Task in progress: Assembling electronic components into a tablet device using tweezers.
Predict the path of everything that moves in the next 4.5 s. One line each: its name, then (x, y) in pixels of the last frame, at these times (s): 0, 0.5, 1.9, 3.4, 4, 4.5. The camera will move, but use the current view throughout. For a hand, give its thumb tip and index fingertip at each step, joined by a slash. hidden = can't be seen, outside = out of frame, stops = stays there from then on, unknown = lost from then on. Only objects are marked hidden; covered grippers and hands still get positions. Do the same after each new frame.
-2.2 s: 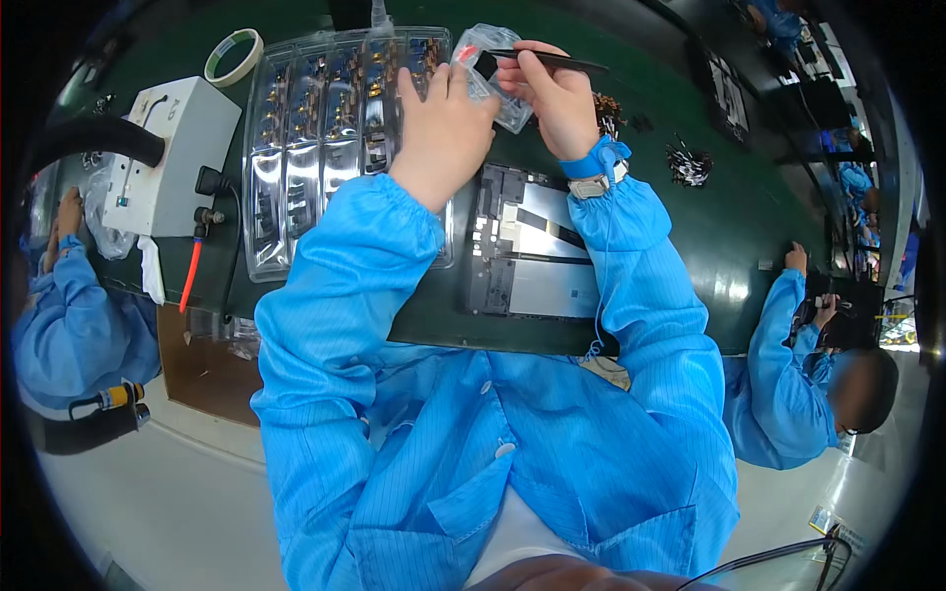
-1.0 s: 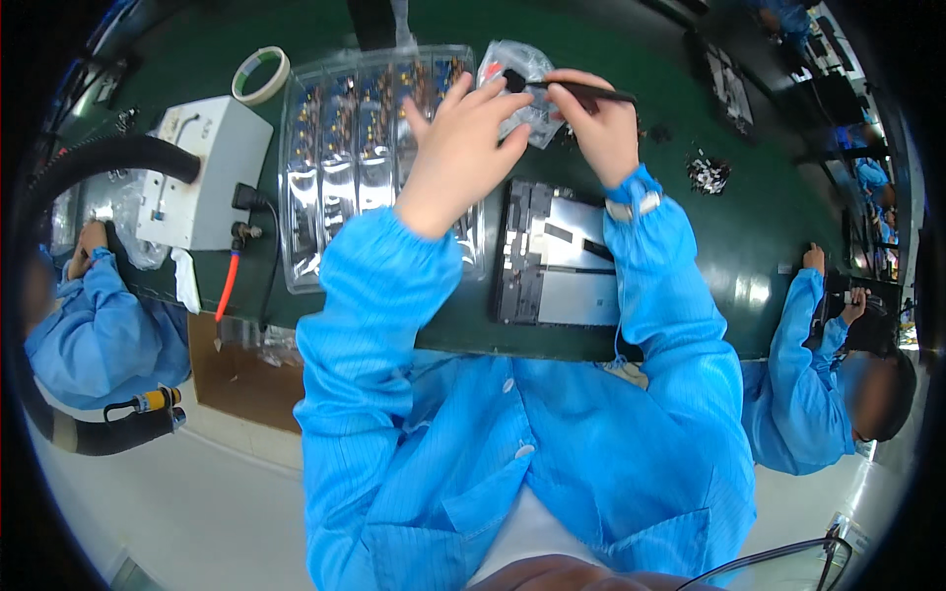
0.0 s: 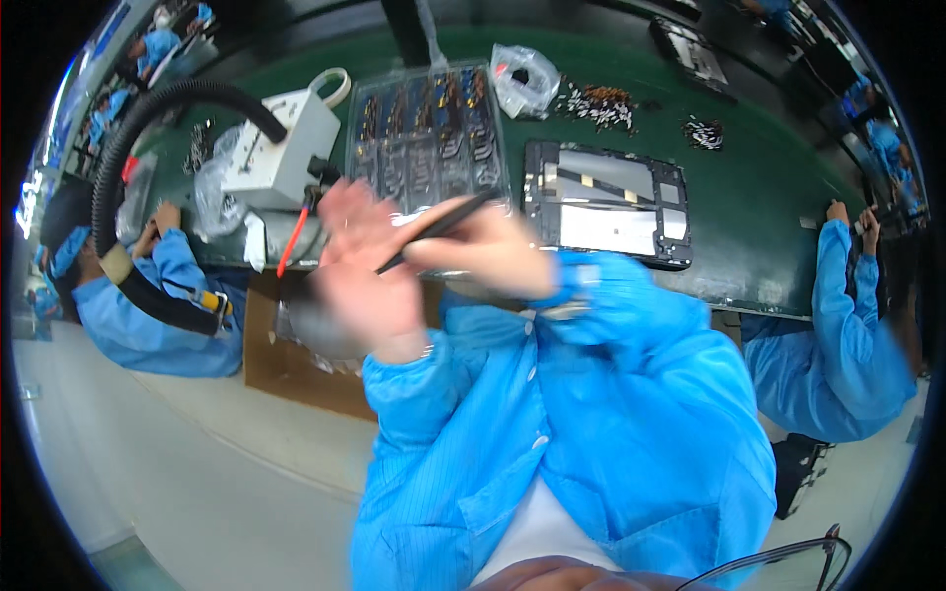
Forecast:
black tweezers: (438, 230) (267, 274) (657, 173) (710, 274) (704, 257) (686, 271)
open tablet assembly: (606, 204) (606, 204) (606, 222) (612, 230) (604, 203) (604, 203)
left hand: (323, 252)/(330, 192) (252, 325)/(246, 309) (602, 181)/(611, 161) (547, 287)/(528, 253) (446, 96)/(442, 91) (440, 92)/(437, 85)
right hand: (416, 260)/(400, 241) (240, 301)/(248, 307) (636, 176)/(630, 166) (697, 268)/(700, 246) (681, 233)/(684, 224) (661, 245)/(660, 233)

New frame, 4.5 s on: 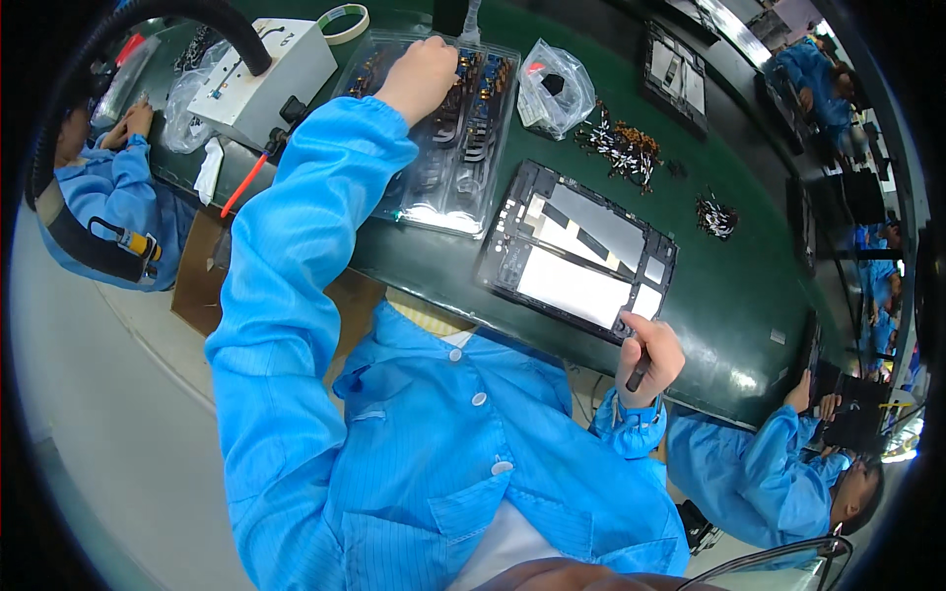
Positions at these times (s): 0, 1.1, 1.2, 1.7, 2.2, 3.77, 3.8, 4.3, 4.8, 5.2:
black tweezers: (639, 366) (586, 283) (583, 300) (487, 349) (587, 325) (574, 342) (572, 342) (591, 361) (702, 327) (605, 250)
thin black flex cable: hidden (548, 229) (545, 225) (492, 265) (565, 265) (536, 273) (536, 272) (550, 309) (661, 270) (609, 204)
left hand: (448, 72)/(447, 64) (490, 325)/(506, 310) (505, 284)/(524, 263) (459, 286)/(483, 274) (243, 273)/(239, 272) (516, 268)/(521, 253) (517, 266)/(522, 253) (420, 232)/(423, 218) (368, 242)/(380, 219) (579, 203)/(620, 160)
right hand: (623, 332)/(627, 315) (524, 271)/(522, 251) (524, 279)/(522, 261) (481, 311)/(491, 288) (560, 309)/(566, 308) (518, 290)/(533, 276) (518, 287)/(535, 274) (541, 312)/(553, 303) (670, 286)/(674, 278) (622, 234)/(619, 211)

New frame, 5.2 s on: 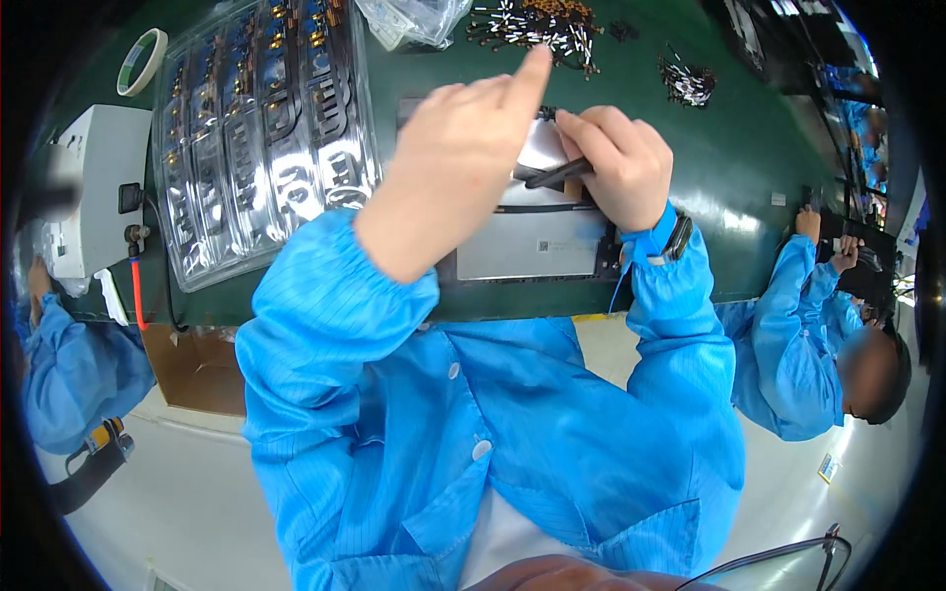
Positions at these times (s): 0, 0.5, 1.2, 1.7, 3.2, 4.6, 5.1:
black tweezers: (559, 174) (573, 172) (676, 181) (662, 181) (576, 162) (757, 199) (796, 221)
open tablet assembly: (525, 199) (525, 199) (525, 199) (525, 199) (515, 199) (655, 160) (638, 222)
thin black flex cable: (547, 114) (564, 126) (584, 142) (588, 141) (560, 139) stops
left hand: (503, 129)/(545, 54) (513, 143)/(570, 69) (513, 178)/(558, 108) (497, 177)/(538, 136) (512, 345)/(542, 310) (611, 318)/(627, 279) (594, 293)/(652, 289)
right hand: (575, 145)/(563, 118) (564, 143)/(561, 128) (655, 168)/(659, 160) (637, 164)/(648, 144) (577, 151)/(554, 114) (729, 145)/(729, 108) outside

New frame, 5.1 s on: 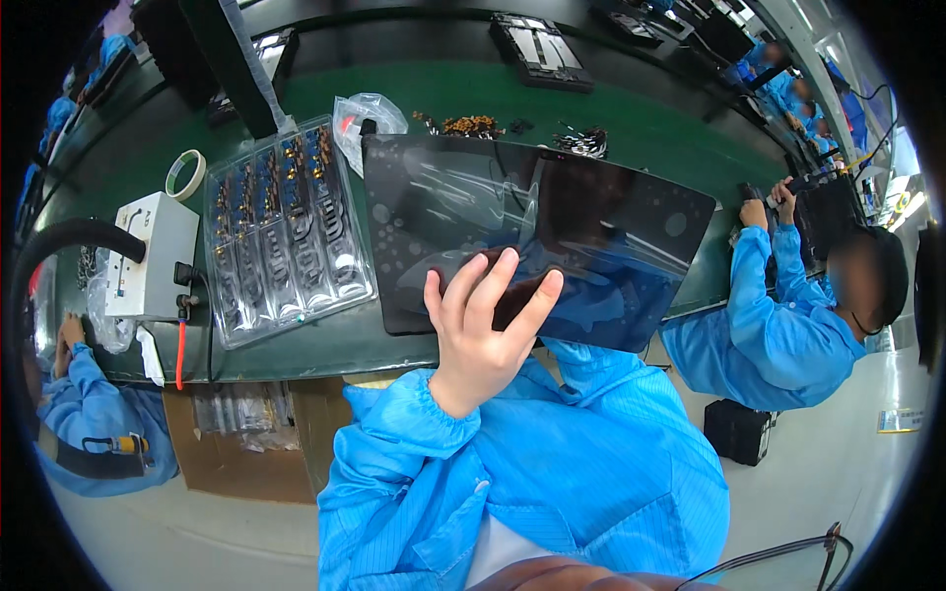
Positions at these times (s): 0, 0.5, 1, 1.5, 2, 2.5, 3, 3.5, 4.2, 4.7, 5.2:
black tweezers: (646, 181) (681, 177) (496, 239) (600, 250) (666, 210) hidden hidden hidden (560, 170) (548, 136) (556, 167)
open tablet assembly: (532, 239) (620, 258) (473, 269) (474, 272) (493, 163) (356, 46) (361, 59) (310, 50) stops
open tablet assembly: (540, 52) (540, 52) (540, 52) (540, 52) (540, 52) (540, 52) (540, 52) (540, 52) (540, 52) (540, 52) (437, 47)
left hand: (530, 309)/(560, 280) (595, 303)/(615, 252) (513, 342)/(526, 325) (399, 369)/(381, 336) (380, 256)/(371, 203) (444, 243)/(460, 218) (449, 260)/(463, 242) (397, 311)/(405, 276) (344, 320)/(361, 292) (525, 211)/(514, 171) (461, 73)/(452, 80)
right hand: (438, 112)/(424, 81) (618, 139)/(604, 101) (508, 231)/(486, 209) (576, 259)/(582, 221) (635, 204)/(619, 183) (429, 39)/(435, 44) (409, 58)/(421, 66) (615, 65)/(569, 40) (534, 169)/(532, 161) (532, 134)/(535, 129) (553, 175)/(556, 170)

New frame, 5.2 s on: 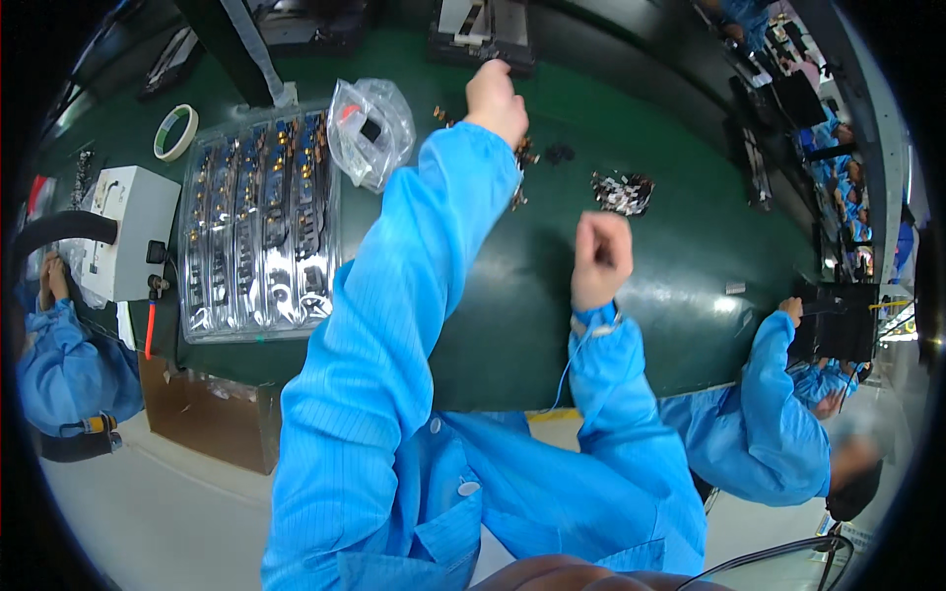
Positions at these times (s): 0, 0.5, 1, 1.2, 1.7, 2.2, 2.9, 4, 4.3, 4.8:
black tweezers: (583, 211) (580, 261) (625, 294) (640, 306) (542, 221) (410, 129) (436, 126) (422, 119) (447, 121) (407, 389)
open tablet assembly: (483, 30) (464, 4) (535, 238) (489, 309) (483, 326) (466, 330) stops
left hand: (504, 68)/(493, 71) (466, 16)/(464, 29) (447, 237)/(473, 225) (406, 330)/(414, 322) (412, 356)/(381, 337) (401, 199)/(397, 158) unknown
right hand: (576, 222)/(581, 218) (559, 231)/(565, 224) (690, 252)/(651, 226) (612, 308)/(599, 284) (597, 328)/(606, 316) (379, 136)/(384, 120) (407, 129)/(414, 121) (398, 124)/(399, 112) (415, 127)/(416, 110) (376, 386)/(347, 361)

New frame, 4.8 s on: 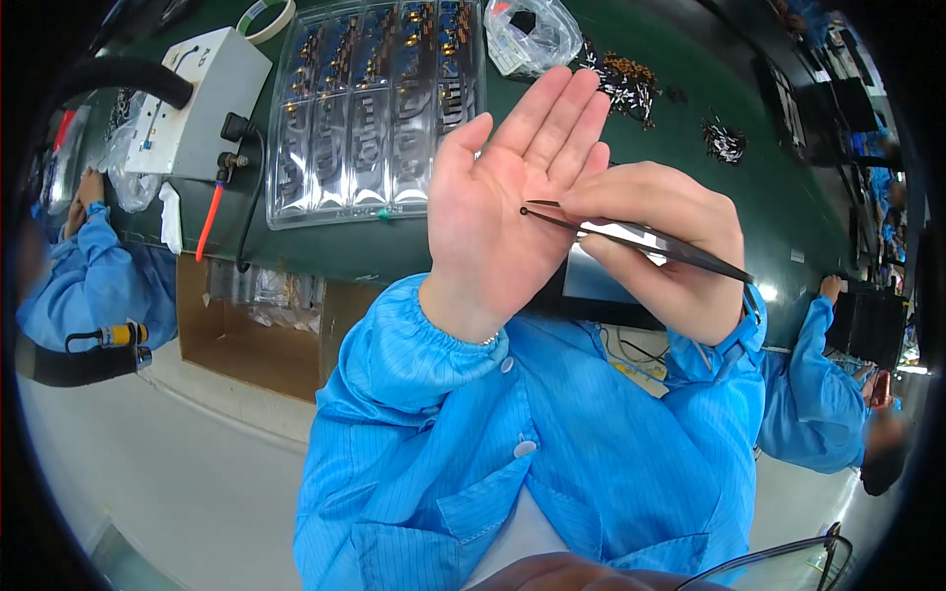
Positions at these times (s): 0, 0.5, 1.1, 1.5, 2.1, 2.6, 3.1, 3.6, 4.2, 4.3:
black tweezers: (639, 241) (612, 305) (198, 305) (319, 311) (692, 195) (686, 202) (689, 203) (689, 201) (749, 211) (753, 217)
open tablet assembly: (599, 281) (599, 281) (599, 281) (599, 281) (606, 245) (607, 243) (605, 243) (601, 235) (606, 210) (606, 210)
tiny black ring: (523, 211) (486, 272) hidden hidden hidden hidden hidden hidden hidden hidden
left hand: (477, 111)/(560, 69) (418, 162)/(507, 86) (186, 337)/(177, 304) (240, 307)/(240, 275) (620, 197)/(631, 171) (614, 200)/(636, 173) (613, 191)/(639, 144) (574, 313)/(598, 295) (563, 289)/(573, 274) (563, 290)/(573, 273)
right hand: (586, 245)/(574, 204) (551, 307)/(535, 274) (183, 325)/(188, 332) (290, 322)/(273, 318) (670, 191)/(664, 174) (660, 199)/(659, 185) (666, 200)/(662, 184) (660, 198)/(656, 178) (731, 191)/(721, 182) (744, 201)/(732, 198)

